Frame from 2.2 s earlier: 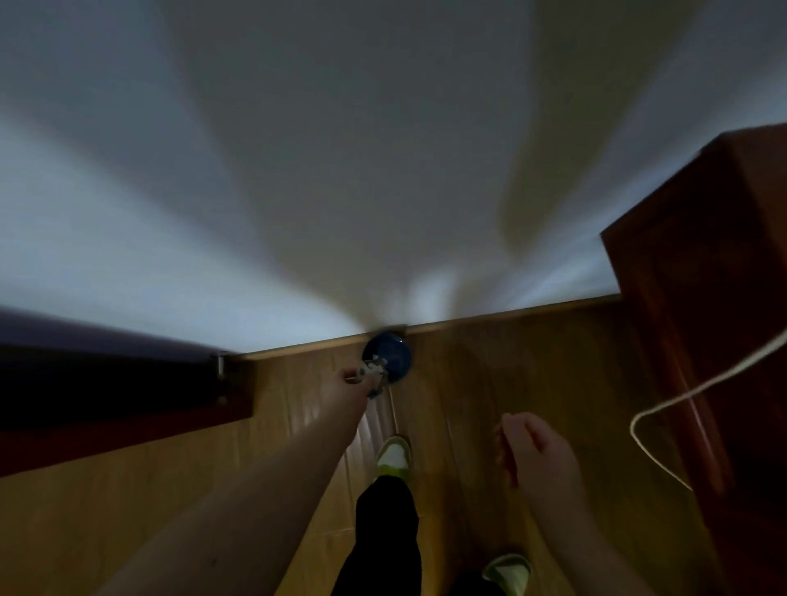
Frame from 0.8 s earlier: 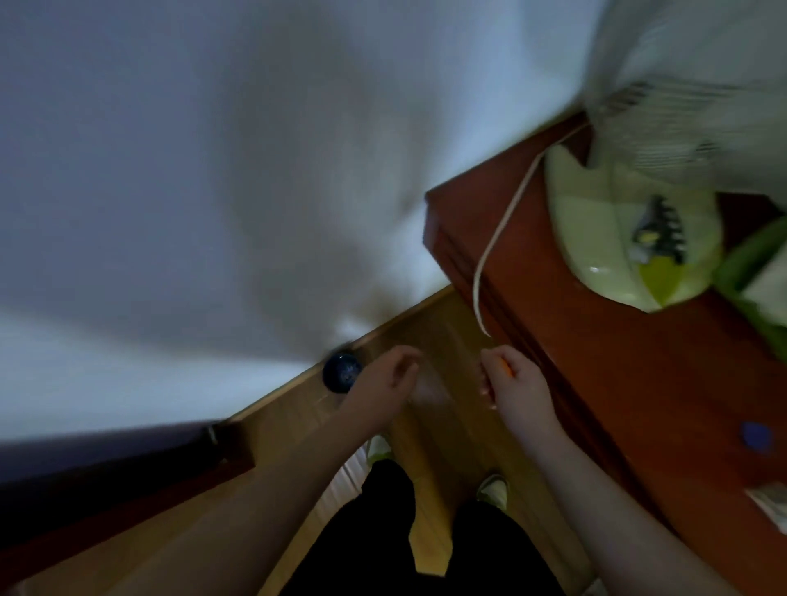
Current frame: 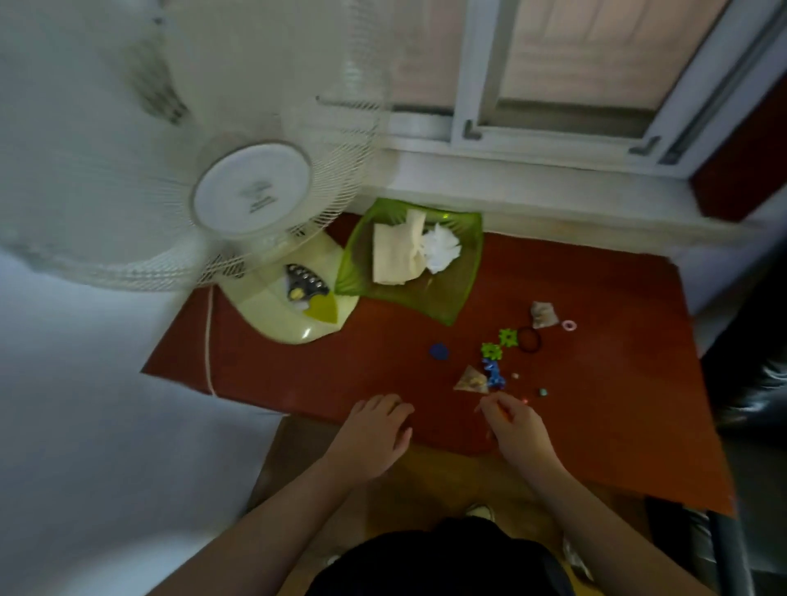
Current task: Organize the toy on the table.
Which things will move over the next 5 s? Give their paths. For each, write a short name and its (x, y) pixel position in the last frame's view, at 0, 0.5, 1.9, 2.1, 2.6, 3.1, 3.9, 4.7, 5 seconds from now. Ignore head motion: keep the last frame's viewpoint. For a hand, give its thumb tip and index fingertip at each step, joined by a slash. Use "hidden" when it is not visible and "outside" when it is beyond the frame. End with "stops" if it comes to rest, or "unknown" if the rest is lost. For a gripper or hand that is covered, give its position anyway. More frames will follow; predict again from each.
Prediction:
bunch of red and orange toys: (499, 413) (541, 399) (564, 410) (570, 415) (563, 404) (556, 393) (526, 404) (611, 416) (609, 415)
blue toy figure: (493, 374) (493, 374) (493, 374) (493, 374) (490, 366) (467, 375) (468, 374) hidden hidden
left hand: (411, 425)/(414, 404) (444, 382)/(446, 353) (452, 376)/(468, 381) (493, 389)/(474, 391) (498, 385)/(509, 366) (471, 386)/(473, 369) (477, 375)/(474, 366) (527, 343)/(517, 335) (530, 339)/(520, 329)
right hand: (483, 395)/(474, 410) (536, 374)/(523, 383) (567, 385)/(550, 388) (570, 383)/(554, 390) (538, 390)/(541, 371) (539, 386)/(544, 388) (524, 403)/(527, 394) (594, 381)/(589, 387) (601, 374)/(595, 385)

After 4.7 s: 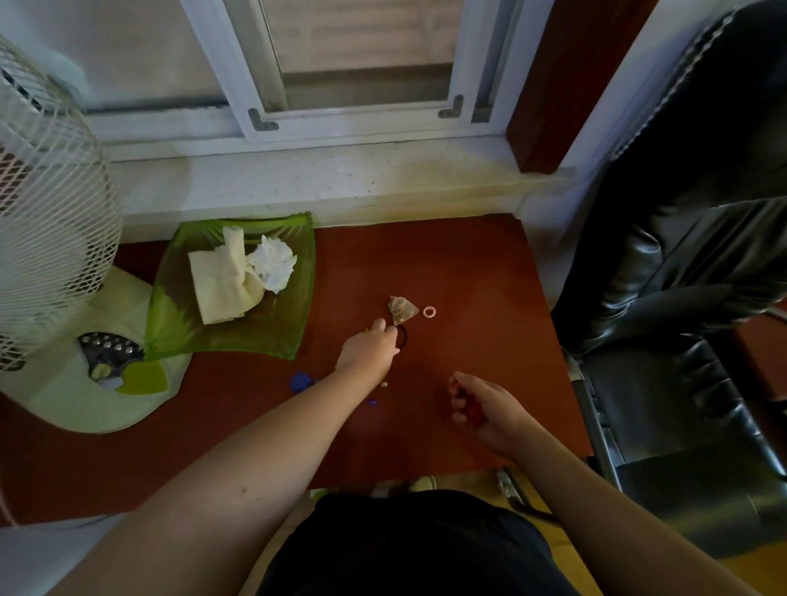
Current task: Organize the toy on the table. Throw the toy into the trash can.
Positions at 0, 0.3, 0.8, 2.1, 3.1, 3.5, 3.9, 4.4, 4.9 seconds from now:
bunch of red and orange toys: (472, 409) (472, 407) (478, 426) (380, 410) (403, 395) (455, 433) (618, 577) outside outside
black hair tie: (398, 337) (397, 339) (390, 344) (260, 449) (282, 418) (332, 433) hidden hidden hidden
left hand: (393, 344)/(384, 336) (393, 341)/(383, 332) (391, 350)/(380, 349) (246, 437)/(244, 455) (267, 407)/(266, 424) (324, 417)/(321, 437) (462, 460)/(435, 479) outside outside
right hand: (453, 376)/(448, 385) (459, 366)/(455, 380) (461, 384)/(457, 399) (369, 404)/(371, 395) (397, 365)/(392, 367) (457, 399)/(452, 405) (634, 538)/(628, 540) outside outside

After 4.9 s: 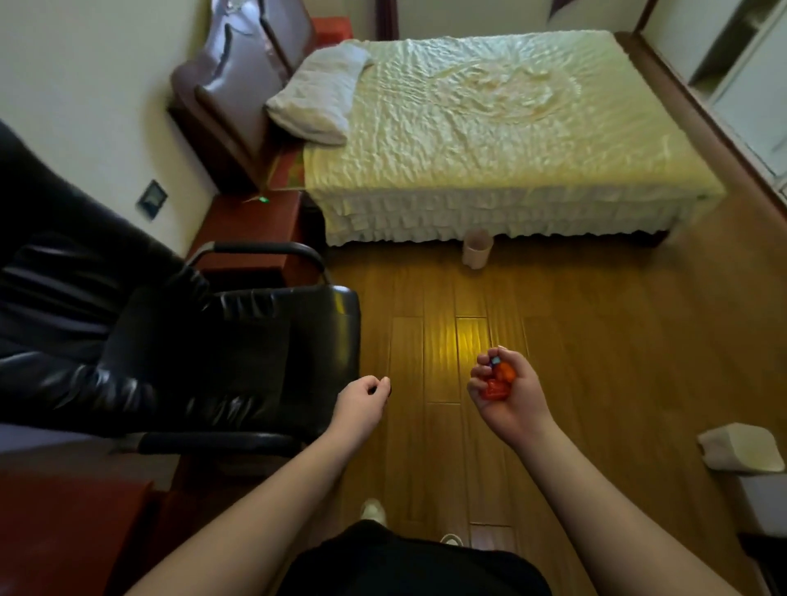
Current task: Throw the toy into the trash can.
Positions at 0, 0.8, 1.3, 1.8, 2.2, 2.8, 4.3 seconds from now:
bunch of red and orange toys: (498, 380) (532, 257) (574, 200) (585, 155) (584, 121) (569, 156) (574, 162)
black hair tie: hidden (436, 240) (484, 201) hidden hidden hidden hidden
small teal bead: (496, 360) (537, 249) (573, 196) (584, 154) (585, 122) (568, 159) (576, 166)
left hand: (388, 378)/(389, 403) (436, 229)/(437, 244) (485, 195)/(484, 206) (502, 156)/(504, 166) (503, 132)/(503, 142) (502, 178)/(499, 185) (514, 175)/(518, 178)
right hand: (494, 351)/(489, 354) (536, 235)/(530, 237) (575, 183)/(569, 185) (586, 142)/(581, 143) (586, 112)/(583, 113) (569, 154)/(567, 153) (576, 162)/(575, 160)

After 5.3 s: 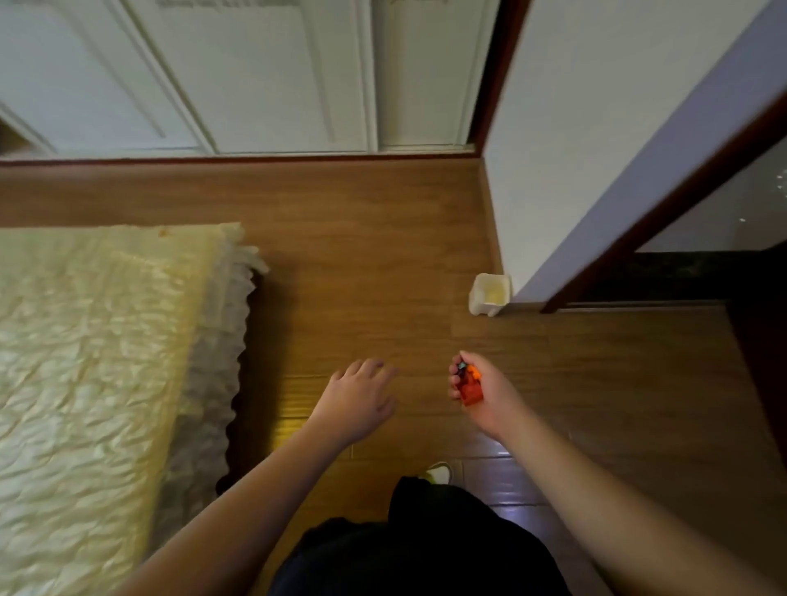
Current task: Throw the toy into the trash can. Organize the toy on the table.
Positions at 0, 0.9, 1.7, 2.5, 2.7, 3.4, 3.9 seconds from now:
bunch of red and orange toys: (470, 383) (557, 271) (502, 279) (491, 293) (484, 285) (484, 285) hidden
small teal bead: (462, 366) (553, 263) (501, 275) (479, 286) hidden hidden hidden
left hand: (398, 393)/(396, 361) (472, 261)/(474, 247) (466, 263)/(467, 264) (448, 296)/(454, 283) (452, 296)/(456, 284) (500, 244)/(495, 234) (568, 209)/(574, 191)
right hand: (458, 355)/(455, 361) (551, 258)/(546, 258) (499, 270)/(496, 273) (489, 285)/(492, 290) (492, 276)/(492, 283) (524, 249)/(525, 239) (592, 223)/(604, 212)

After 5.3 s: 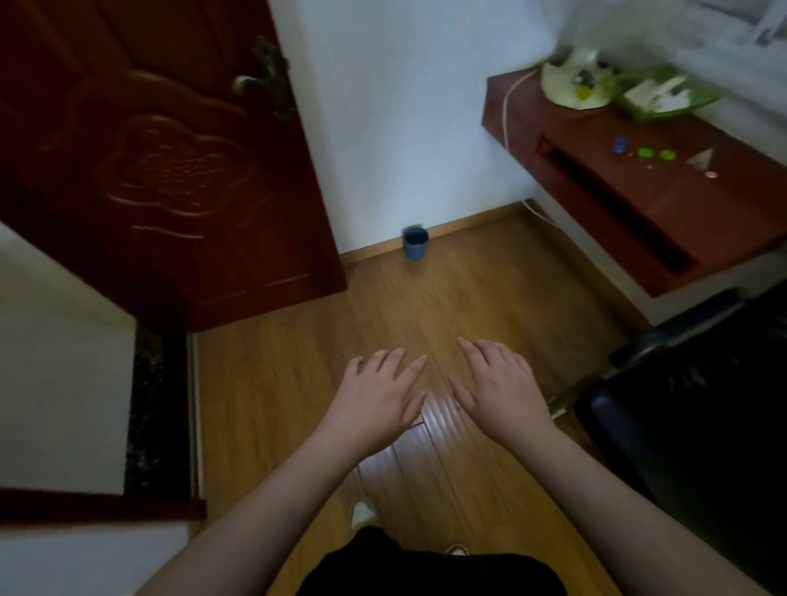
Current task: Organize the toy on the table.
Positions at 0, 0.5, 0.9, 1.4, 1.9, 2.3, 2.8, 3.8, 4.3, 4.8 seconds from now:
left hand: (426, 390)/(423, 348) (485, 264)/(494, 237) (522, 208)/(535, 187) (591, 168)/(602, 152) (614, 147)/(622, 137) (610, 133)/(619, 133) (614, 136)/(617, 139) (643, 141)/(649, 145) (690, 166)/(707, 161) (701, 167)/(713, 170)
right hand: (449, 374)/(462, 337) (501, 266)/(519, 246) (545, 222)/(565, 206) (616, 170)/(631, 159) (631, 148)/(642, 140) (617, 147)/(629, 142) (642, 163)/(657, 163) (655, 169)/(654, 164) (690, 167)/(676, 165) (717, 177)/(700, 173)

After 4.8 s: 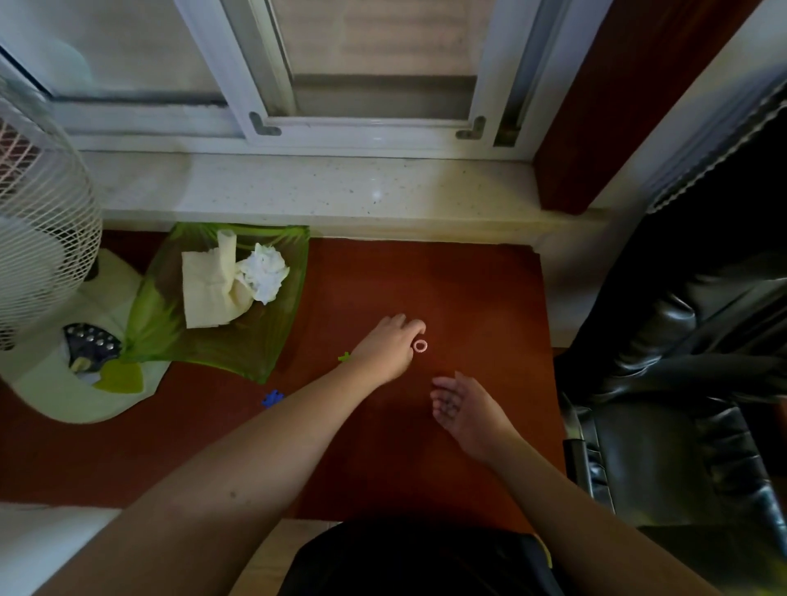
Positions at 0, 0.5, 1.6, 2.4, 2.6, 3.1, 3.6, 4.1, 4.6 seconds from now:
blue toy figure: (289, 424) (289, 424) (289, 424) (289, 424) (289, 424) (289, 424) (289, 424) (284, 428) (307, 409)
left hand: (406, 345)/(419, 329) (418, 348)/(413, 349) (228, 466)/(243, 470) (245, 441)/(259, 446) (245, 436)/(258, 442) (236, 446)/(246, 452) (225, 453)/(237, 458) (216, 464)/(229, 470) (208, 479)/(222, 488)
right hand: (452, 375)/(429, 384) (456, 373)/(438, 383) (331, 406)/(338, 388) (364, 399)/(357, 390) (367, 400)/(361, 405) (302, 429)/(307, 409) (317, 392)/(315, 404) (270, 414)/(300, 415) (295, 412)/(285, 424)

